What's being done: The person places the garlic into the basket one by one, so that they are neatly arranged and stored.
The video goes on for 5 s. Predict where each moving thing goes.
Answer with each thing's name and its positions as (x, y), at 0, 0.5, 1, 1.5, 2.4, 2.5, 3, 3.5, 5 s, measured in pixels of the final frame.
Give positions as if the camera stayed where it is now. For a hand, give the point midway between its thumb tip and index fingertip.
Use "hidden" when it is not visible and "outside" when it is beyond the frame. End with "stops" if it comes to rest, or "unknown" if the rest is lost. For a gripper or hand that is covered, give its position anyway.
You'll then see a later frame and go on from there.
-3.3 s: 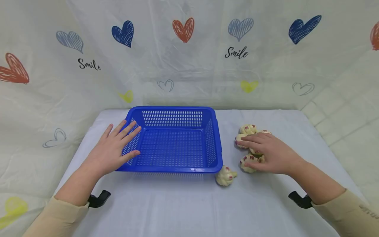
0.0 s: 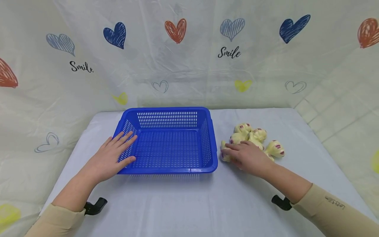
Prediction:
garlic bulb: (226, 153) (229, 154) (233, 154) (237, 156) (235, 156) (235, 156) (236, 151) (236, 134) (195, 128)
right hand: (232, 157) (234, 158) (239, 158) (237, 154) (241, 152) (241, 152) (244, 148) (247, 128) (198, 123)

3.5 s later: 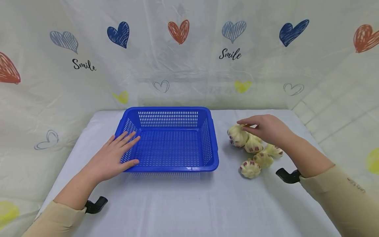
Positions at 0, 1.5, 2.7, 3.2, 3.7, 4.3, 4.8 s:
garlic bulb: (236, 134) (196, 128) stops
right hand: (247, 128) (199, 122) (196, 122) (204, 119) (230, 131) (255, 158) (253, 166)

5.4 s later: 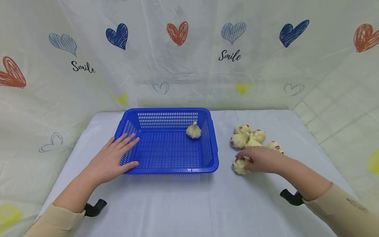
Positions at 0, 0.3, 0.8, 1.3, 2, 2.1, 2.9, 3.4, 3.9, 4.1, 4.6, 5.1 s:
garlic bulb: (242, 165) (238, 162) (237, 160) (237, 161) (237, 159) (236, 158) (239, 161) (239, 161) (239, 159) (239, 159) (236, 159) (237, 156)
right hand: (246, 166) (242, 161) (241, 160) (240, 162) (237, 160) (237, 158) (240, 154) (241, 157) (245, 156) (245, 154) (242, 155) (241, 151)

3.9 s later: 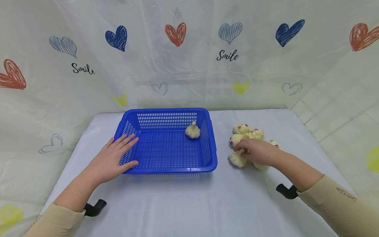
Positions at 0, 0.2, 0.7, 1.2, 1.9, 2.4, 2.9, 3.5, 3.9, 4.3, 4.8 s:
garlic bulb: (237, 158) (237, 158) (235, 158) (236, 155) (234, 133) (217, 123) (202, 131) (196, 144) stops
right hand: (244, 155) (243, 153) (241, 154) (240, 150) (243, 127) (225, 115) (207, 124) (199, 139) stops

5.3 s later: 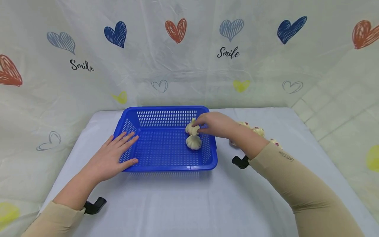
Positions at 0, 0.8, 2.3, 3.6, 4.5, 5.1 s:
garlic bulb: (262, 159) (262, 159) (257, 161) (244, 162) stops
right hand: (201, 131) (233, 137) (262, 161) (251, 163) stops

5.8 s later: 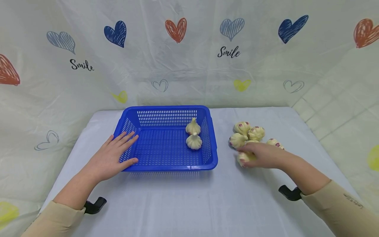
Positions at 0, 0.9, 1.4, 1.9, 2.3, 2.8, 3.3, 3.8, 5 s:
garlic bulb: (246, 159) (238, 156) (238, 156) (237, 149) (235, 139) (226, 130) (206, 136) (195, 150) (195, 158)
right hand: (245, 158) (245, 153) (244, 151) (244, 143) (242, 133) (235, 123) (213, 129) (200, 145) (200, 148)

